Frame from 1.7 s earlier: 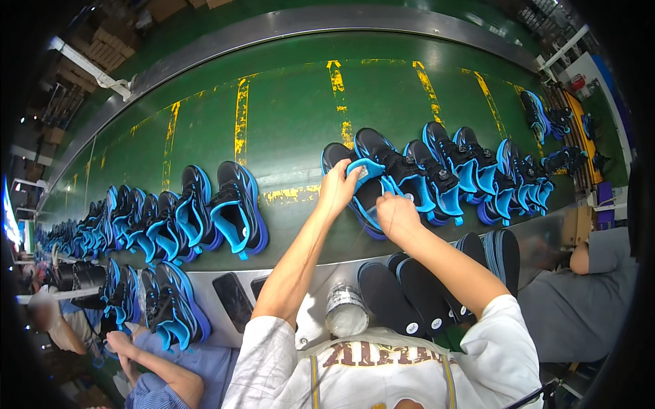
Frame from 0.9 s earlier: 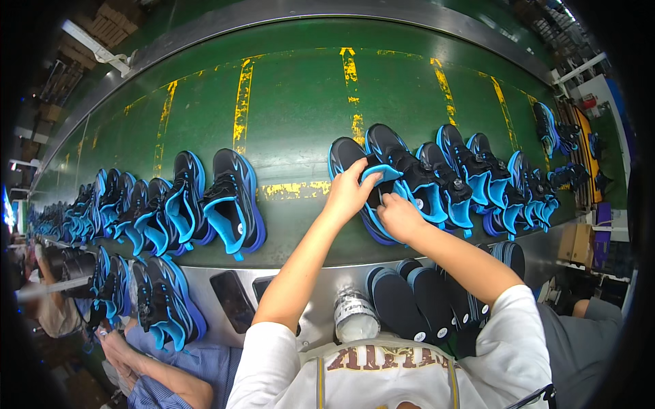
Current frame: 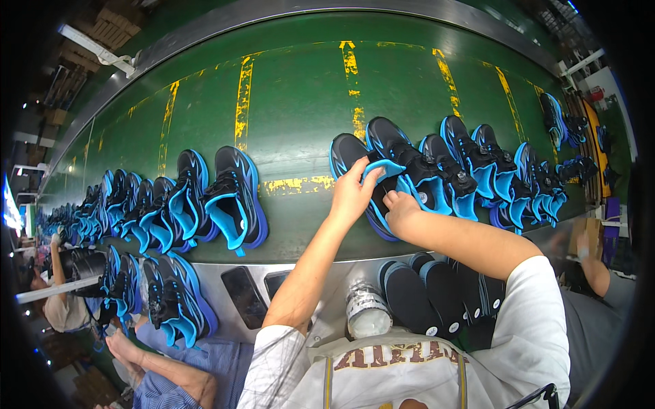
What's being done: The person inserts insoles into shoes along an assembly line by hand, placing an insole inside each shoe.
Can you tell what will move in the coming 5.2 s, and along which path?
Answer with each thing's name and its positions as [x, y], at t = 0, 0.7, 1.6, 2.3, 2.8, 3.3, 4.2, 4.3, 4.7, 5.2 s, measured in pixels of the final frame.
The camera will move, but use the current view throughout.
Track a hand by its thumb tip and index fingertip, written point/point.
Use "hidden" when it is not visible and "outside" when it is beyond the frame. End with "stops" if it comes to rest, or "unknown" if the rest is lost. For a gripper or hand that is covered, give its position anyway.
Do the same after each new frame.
black and blue sneaker: [365, 185] [369, 180] [355, 198] [359, 185] [355, 176] stops
black and blue sneaker: [449, 178] [449, 178] [449, 178] [449, 178] [446, 183] [442, 189] stops
black insole with blue underside: [382, 194] [391, 218] [379, 225] [369, 196] [365, 192] stops
black insole with blue underside: hidden hidden hidden hidden [463, 286] [496, 221] [459, 197] [456, 197] [448, 197] [445, 197]
left hand: [378, 171]/[368, 162] [383, 172]/[375, 155] [355, 214]/[349, 199] [352, 169]/[347, 147] [459, 199]/[463, 169] [456, 174]/[448, 166] stops
right hand: [400, 229]/[396, 219] [363, 195]/[360, 189] [399, 272]/[401, 262] [412, 220]/[410, 211] [433, 333]/[447, 308] [498, 246]/[504, 237] [456, 211]/[461, 203] [460, 213]/[463, 205] [448, 206]/[446, 205] [445, 208]/[444, 206]

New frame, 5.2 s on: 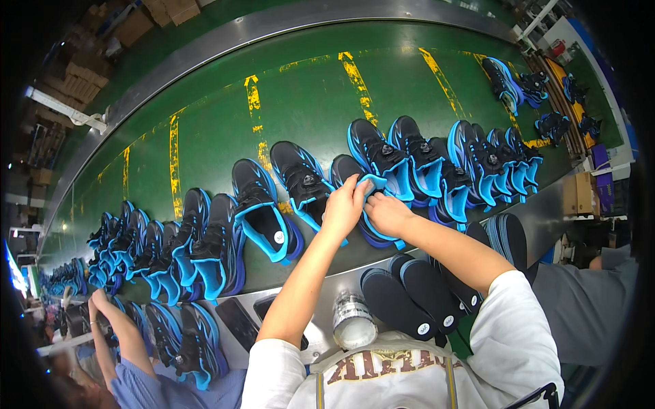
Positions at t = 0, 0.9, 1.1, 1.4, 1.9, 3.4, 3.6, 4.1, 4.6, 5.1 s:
black and blue sneaker: [381, 160] [381, 160] [381, 160] [381, 160] [381, 160] [381, 160] [381, 160] [397, 169] [410, 176] [413, 180]
black and blue sneaker: [417, 157] [417, 157] [417, 157] [417, 157] [417, 157] [411, 154] [430, 147] [440, 146] stops
black insole with blue underside: [369, 206] [373, 208] [379, 220] [386, 226] [374, 212] [396, 231] [380, 220] [377, 211] [385, 209] [385, 209]
black insole with blue underside: hidden hidden hidden hidden hidden hidden hidden [463, 274] [461, 271] [441, 195]
left hand: [364, 183]/[356, 176] [360, 187]/[355, 174] [369, 196]/[365, 178] [375, 207]/[376, 198] [353, 202]/[348, 189] [409, 190]/[403, 186] [372, 203]/[376, 190] [347, 183]/[355, 168] [427, 175]/[410, 149] [411, 158]/[397, 149]
right hand: [370, 217]/[371, 215] [375, 237]/[384, 231] [374, 244]/[387, 237] [396, 260]/[399, 253] [383, 254]/[376, 228] [417, 191]/[425, 178] [446, 179]/[453, 168] [428, 199]/[423, 187] [467, 296]/[475, 274] [446, 203]/[448, 202]

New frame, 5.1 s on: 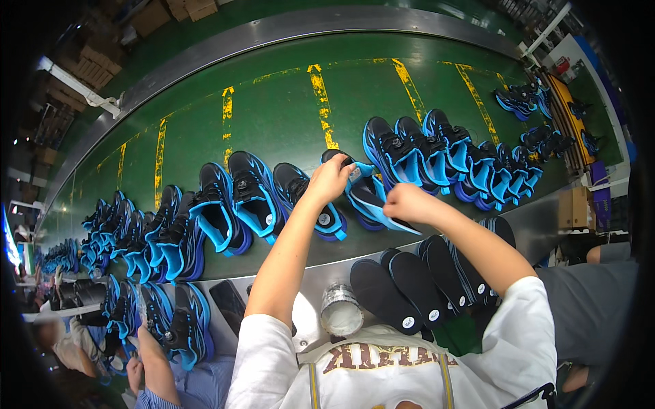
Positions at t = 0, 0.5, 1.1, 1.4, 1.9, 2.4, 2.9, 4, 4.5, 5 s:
black and blue sneaker: [392, 156] [392, 156] [392, 156] [392, 156] [392, 156] [392, 156] [392, 156] [391, 176] [390, 179] [389, 182]
black insole with blue underside: [381, 204] [364, 195] [358, 199] [361, 199] [365, 199] [356, 198] [361, 200] [361, 200] hidden hidden
black insole with blue underside: hidden hidden hidden hidden hidden hidden [439, 275] [399, 182] [397, 185] [394, 190]
left hand: [354, 167]/[344, 158] [354, 169]/[339, 172] [351, 174]/[338, 180] [355, 172]/[342, 166] [353, 190]/[348, 173] [335, 180]/[333, 172] [374, 138]/[367, 142] [395, 156]/[381, 158] [395, 157]/[381, 170] [393, 158]/[378, 163]
right hand: [387, 213]/[392, 212] [370, 219]/[377, 208] [364, 209]/[366, 205] [369, 210]/[366, 207] [374, 225]/[377, 217] [377, 239]/[377, 223] [416, 320]/[429, 299] [401, 195]/[404, 190] [399, 196]/[400, 197] [402, 200]/[398, 196]

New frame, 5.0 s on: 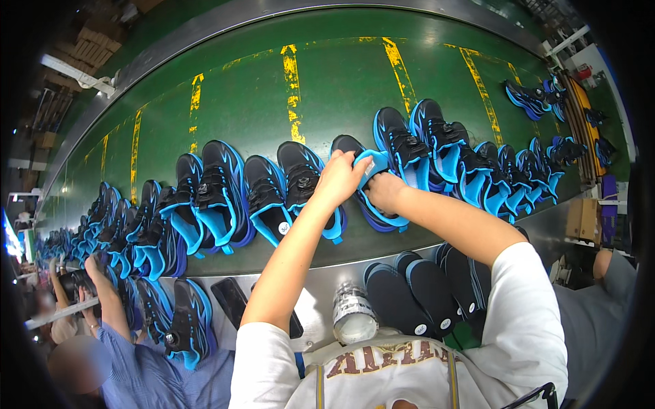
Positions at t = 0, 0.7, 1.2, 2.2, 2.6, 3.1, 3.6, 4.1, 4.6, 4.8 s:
black and blue sneaker: [402, 151] [402, 151] [402, 151] [412, 176] [404, 177] [400, 176] [397, 178] [401, 181] [403, 183] [408, 184]
black insole with blue underside: [374, 189] [377, 203] [373, 197] [373, 197] [373, 197] [373, 197] [373, 197] hidden hidden hidden
black insole with blue underside: hidden hidden [434, 283] [421, 189] [409, 181] [409, 184] [401, 185] [401, 188] [414, 204] [418, 205]
left hand: [368, 160]/[352, 162] [365, 192]/[359, 176] [324, 121]/[319, 127] [416, 154]/[397, 156] [415, 160]/[391, 165] [418, 161]/[395, 168] [416, 159]/[391, 169] [413, 162]/[403, 145] [407, 191]/[409, 183] [406, 192]/[408, 187]
right hand: [380, 203]/[377, 197] [395, 246]/[394, 231] [428, 274]/[432, 254] [425, 195]/[428, 198] [416, 201]/[417, 198] [418, 210]/[420, 205] [408, 201]/[406, 195] [412, 212]/[414, 210] [432, 241]/[432, 234] [435, 246]/[433, 235]

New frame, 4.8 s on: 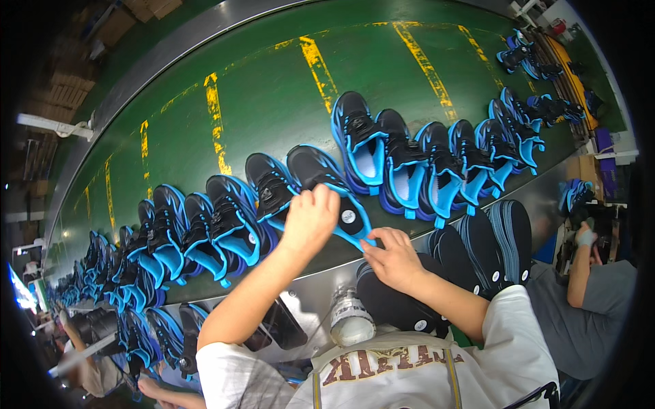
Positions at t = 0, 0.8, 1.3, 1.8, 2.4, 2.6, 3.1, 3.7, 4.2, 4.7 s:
black and blue sneaker: [359, 141] [359, 141] [349, 144] [373, 149] [379, 178] [379, 174] [373, 177] [374, 177] [374, 177] [381, 178]
black and blue sneaker: [437, 172] [437, 172] [428, 171] [446, 138] stops
black and blue sneaker: [469, 164] [455, 146] [474, 136] stops
black insole with blue underside: [346, 214] [336, 210] [335, 209] [334, 208] hidden hidden hidden hidden hidden hidden
black insole with blue underside: hidden [458, 287] [458, 287] [458, 287] [441, 277] [439, 204] [388, 181] [385, 179] [384, 179] [385, 185]
left hand: [323, 205]/[322, 200] [320, 200]/[314, 197] [366, 188]/[351, 178] [412, 180]/[392, 163] [384, 149]/[369, 153] [378, 146]/[365, 154] [372, 145]/[362, 157] [377, 150]/[364, 167] [375, 151]/[362, 164] [377, 152]/[363, 145]
right hand: [367, 257]/[364, 245] [473, 157]/[479, 147] [421, 224]/[426, 188] [469, 225]/[471, 208] [445, 299]/[454, 273] [450, 226]/[453, 219] [390, 198]/[395, 190] [386, 190]/[386, 188] [385, 193]/[386, 188] [399, 200]/[392, 193]

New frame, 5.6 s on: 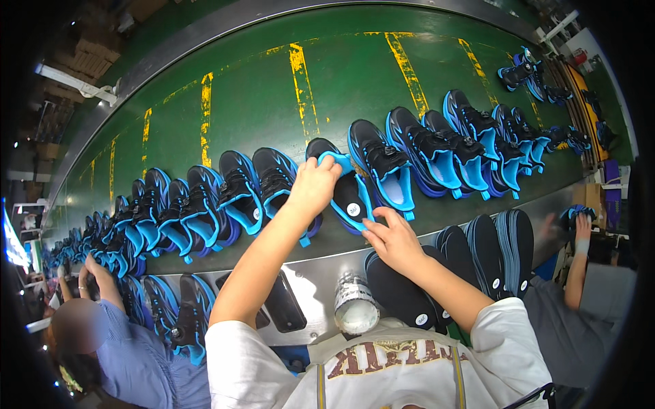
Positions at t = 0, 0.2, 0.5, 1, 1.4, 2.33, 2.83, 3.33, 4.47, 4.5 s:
black and blue sneaker: [381, 168] [381, 168] [381, 168] [382, 167] [388, 176] [388, 178] [392, 181] [391, 180] [405, 179] [405, 179]
black insole with blue underside: hidden [434, 278] [438, 275] [485, 229] [403, 183] [398, 184] [398, 187] [406, 186] [412, 187] [412, 187]
left hand: [329, 178]/[331, 174] [321, 160]/[316, 162] [352, 179]/[346, 186] [393, 174]/[378, 155] [393, 155]/[372, 161] [391, 159]/[376, 170] [397, 164]/[377, 176] [396, 174]/[393, 158] [382, 143]/[379, 153] [385, 143]/[383, 154]
right hand: [371, 239]/[371, 224] [418, 268]/[420, 251] [434, 302]/[446, 277] [482, 240]/[479, 233] [406, 194]/[409, 193] [399, 192]/[399, 190] [411, 205]/[408, 202] [415, 212]/[417, 205] [443, 301]/[448, 273] [443, 304]/[449, 276]

